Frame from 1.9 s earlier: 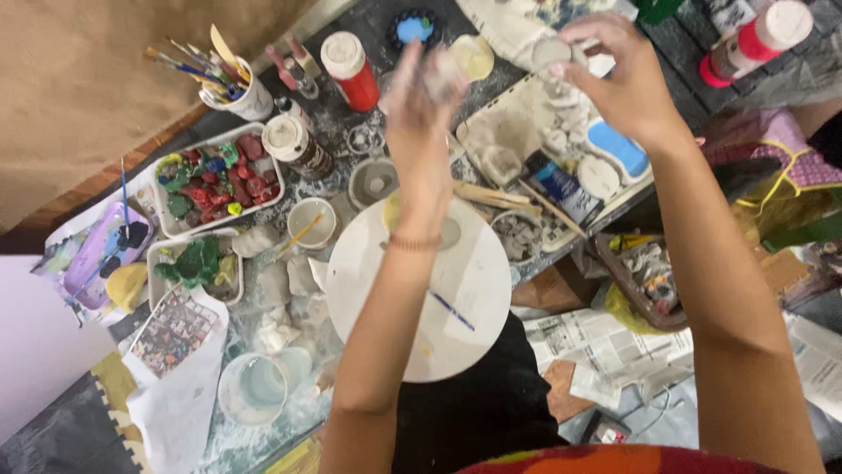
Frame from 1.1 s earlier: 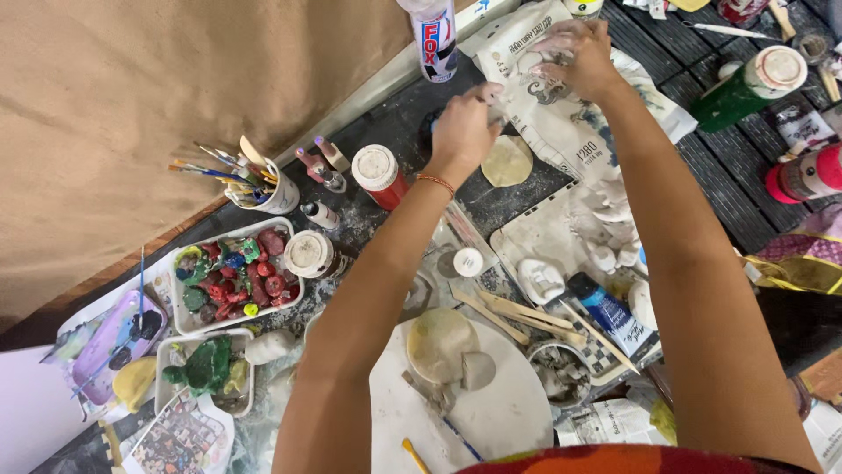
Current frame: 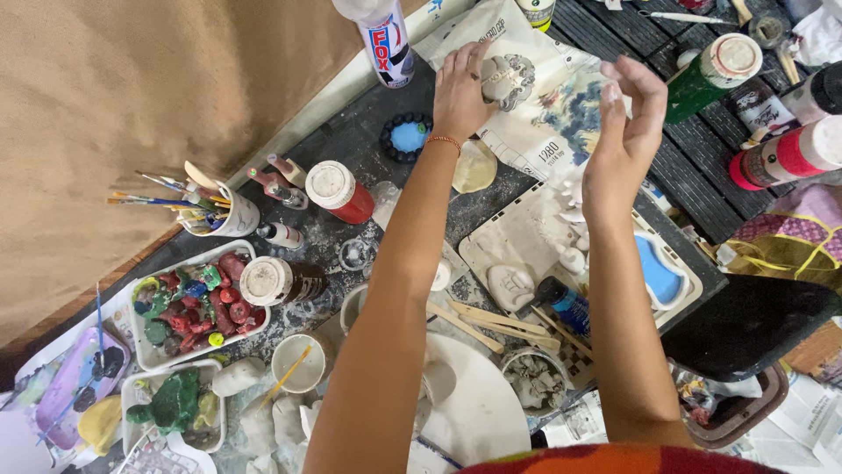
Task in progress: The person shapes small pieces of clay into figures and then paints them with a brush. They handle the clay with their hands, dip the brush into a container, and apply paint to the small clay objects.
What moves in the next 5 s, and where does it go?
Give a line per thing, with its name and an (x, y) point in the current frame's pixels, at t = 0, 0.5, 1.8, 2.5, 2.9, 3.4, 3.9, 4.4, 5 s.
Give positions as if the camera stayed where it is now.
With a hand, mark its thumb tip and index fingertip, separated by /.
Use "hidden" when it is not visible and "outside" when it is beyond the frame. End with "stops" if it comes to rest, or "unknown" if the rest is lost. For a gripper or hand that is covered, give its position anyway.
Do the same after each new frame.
short grey clay cylinder: (238, 375) (238, 375) (238, 375) (238, 375) (238, 375) (238, 375) (238, 375) (231, 387) (222, 402)
left hand: (496, 109)/(488, 37) (494, 100)/(496, 74) (469, 44)/outside outside/(267, 457) outside outside outside/(166, 461) (211, 452)/(195, 434) (213, 430)/(202, 426)
right hand: (612, 89)/(622, 65) (604, 112)/(616, 90) (544, 246)/(542, 219) outside/(287, 451) outside outside (214, 388)/(214, 382) (210, 425)/(210, 417) (225, 407)/(220, 399)

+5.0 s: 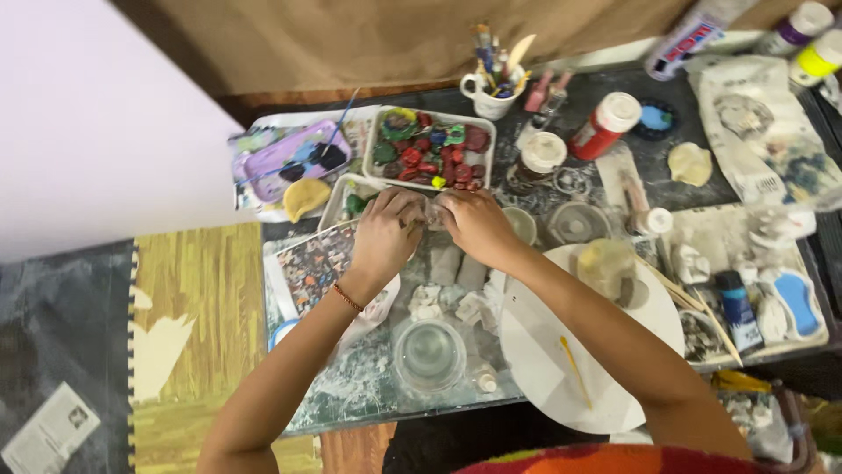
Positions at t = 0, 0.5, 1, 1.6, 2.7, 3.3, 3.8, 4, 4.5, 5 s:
short grey clay cylinder: (432, 211) (461, 196) (443, 212) (437, 215) (436, 220) (448, 222) (467, 218) (470, 217) (455, 218) (443, 214)
left hand: (422, 225)/(421, 215) (454, 212)/(463, 191) (412, 231)/(418, 207) (417, 244)/(412, 209) (433, 241)/(430, 198) (442, 249)/(440, 204) (456, 239)/(458, 202) (461, 235)/(459, 201) (447, 233)/(447, 199) (429, 227)/(430, 195)
right hand: (441, 214)/(440, 206) (472, 207)/(478, 195) (479, 197)/(476, 193) (456, 209)/(455, 198) (446, 235)/(446, 204) (457, 238)/(455, 209) (477, 233)/(470, 205) (481, 230)/(475, 203) (462, 228)/(460, 201) (455, 221)/(449, 198)

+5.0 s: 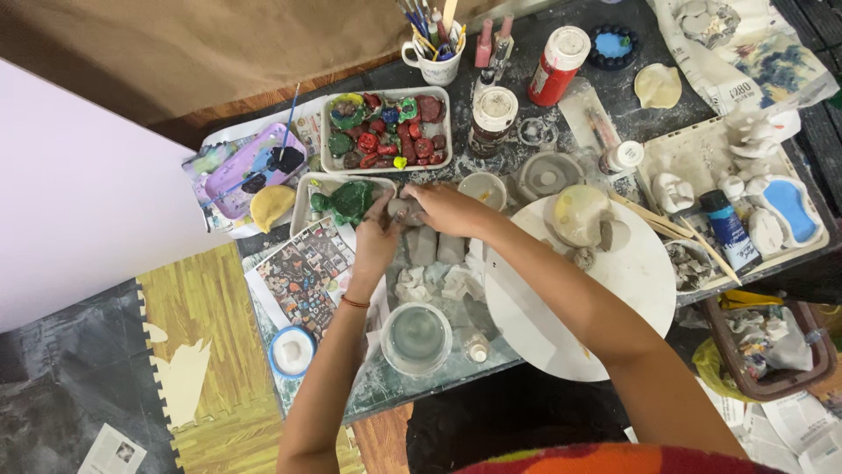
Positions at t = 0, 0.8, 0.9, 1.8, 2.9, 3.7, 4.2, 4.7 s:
left hand: (397, 226)/(390, 193) (406, 212)/(401, 208) (410, 209)/(405, 205) (418, 226)/(426, 215) (578, 255)/(577, 241) (673, 289)/(678, 282) (657, 272)/(661, 270) (673, 271)/(684, 269)
right hand: (417, 217)/(405, 195) (422, 213)/(423, 207) (426, 212)/(424, 205) (446, 216)/(450, 198) (587, 251)/(604, 222) (694, 295)/(712, 282) (693, 289)/(708, 271) (690, 284)/(705, 276)

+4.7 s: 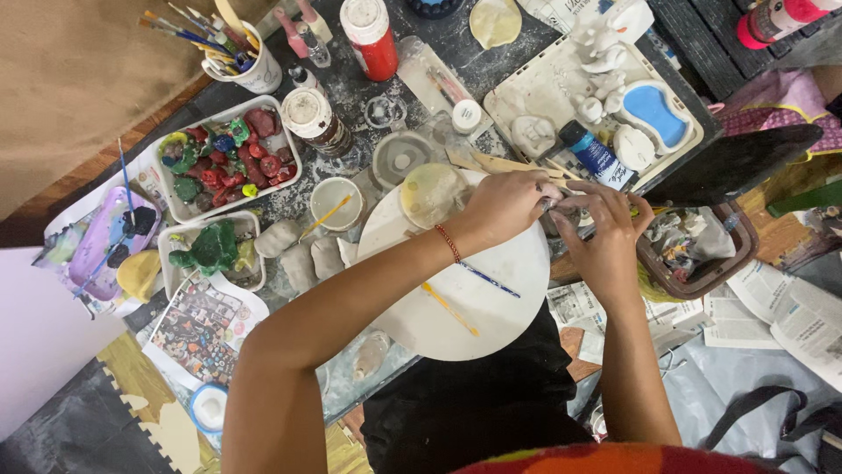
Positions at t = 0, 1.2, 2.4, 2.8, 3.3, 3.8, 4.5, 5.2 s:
small white cup: (335, 204) (335, 204) (335, 204) (335, 204) (335, 204) (335, 204) (335, 204) (321, 214)
left hand: (543, 207)/(553, 202) (441, 240)/(454, 226) (390, 249)/(399, 234) (389, 267)/(390, 250) (383, 274)/(407, 255) (293, 299)/(310, 274) (280, 293)/(290, 270) (271, 276)/(266, 266)
right hand: (555, 219)/(564, 208) (470, 243)/(476, 227) (421, 257)/(409, 249) (423, 256)/(417, 250) (413, 270)/(412, 249) (319, 289)/(321, 273) (285, 289)/(291, 273) (317, 230)/(321, 225)

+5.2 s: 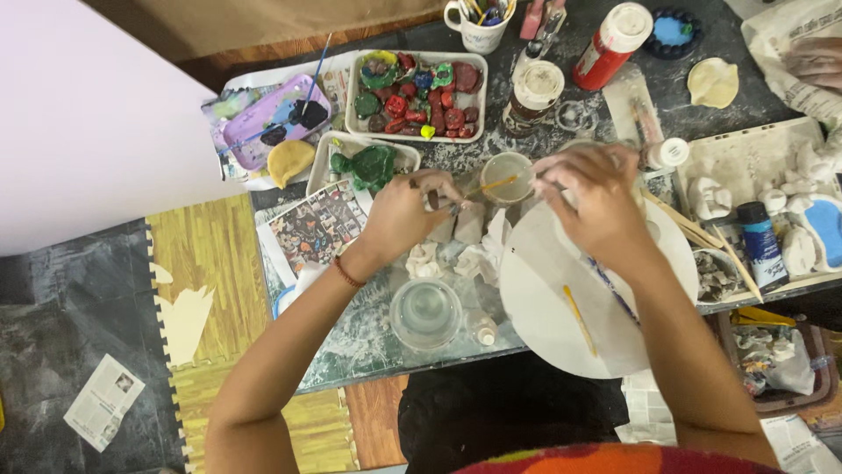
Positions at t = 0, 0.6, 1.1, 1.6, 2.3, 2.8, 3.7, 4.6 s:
grey clay bowl with central peg: (588, 163) (588, 163) (588, 163) (588, 163) (588, 163) (580, 156) (565, 100) (620, 228)
yellow paintbrush with white tip: (493, 186) (543, 174) (592, 163) (680, 181) (674, 195) (680, 198) (576, 189) hidden
left hand: (450, 211)/(454, 199) (481, 181)/(484, 161) (478, 178)/(499, 146) (527, 177)/(565, 144) (568, 180)/(619, 172) (537, 181)/(611, 138) (561, 177)/(552, 42) (600, 302)/(612, 201)
right hand: (534, 189)/(539, 186) (503, 174)/(501, 164) (612, 153)/(618, 156) (699, 177)/(712, 190) (696, 193)/(706, 204) (702, 200)/(714, 209) (560, 191)/(572, 180) (680, 242)/(650, 181)

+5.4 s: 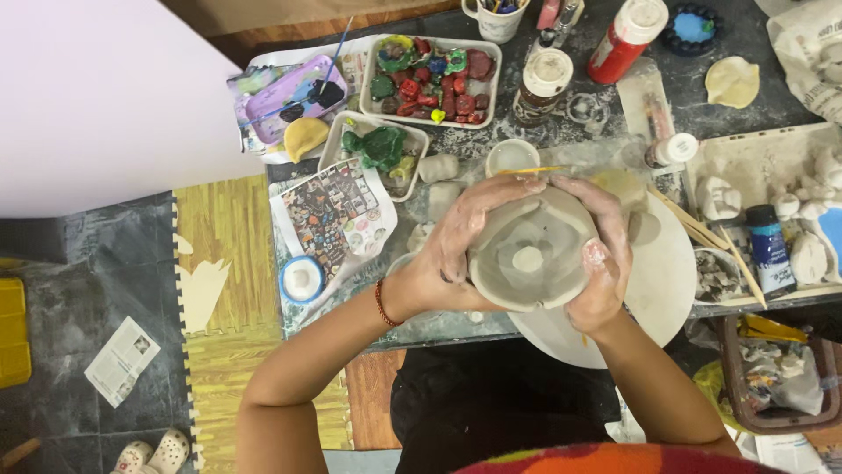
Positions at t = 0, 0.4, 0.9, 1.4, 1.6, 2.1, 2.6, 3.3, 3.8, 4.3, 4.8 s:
grey clay bowl with central peg: (530, 248) (469, 286) (419, 306) (286, 271) (290, 277) (373, 291) (354, 252) (367, 247) (378, 272) (361, 209) (363, 238)
left hand: (533, 308)/(483, 218) (469, 325)/(394, 283) (419, 349)/(298, 337) (179, 326)/(210, 234) (214, 330)/(199, 254) (310, 356)/(287, 291) (299, 301)/(267, 235) (304, 310)/(273, 246) (313, 310)/(297, 261) (327, 228)/(322, 204) (344, 247)/(331, 223)
right hand: (594, 245)/(567, 185) (525, 272)/(496, 217) (453, 296)/(436, 239) (317, 290)/(247, 283) (325, 286)/(292, 271) (406, 292)/(387, 239) (388, 253)/(369, 205) (406, 258)/(388, 193) (401, 287)/(362, 225) (374, 199)/(394, 190) (380, 225)/(376, 197)

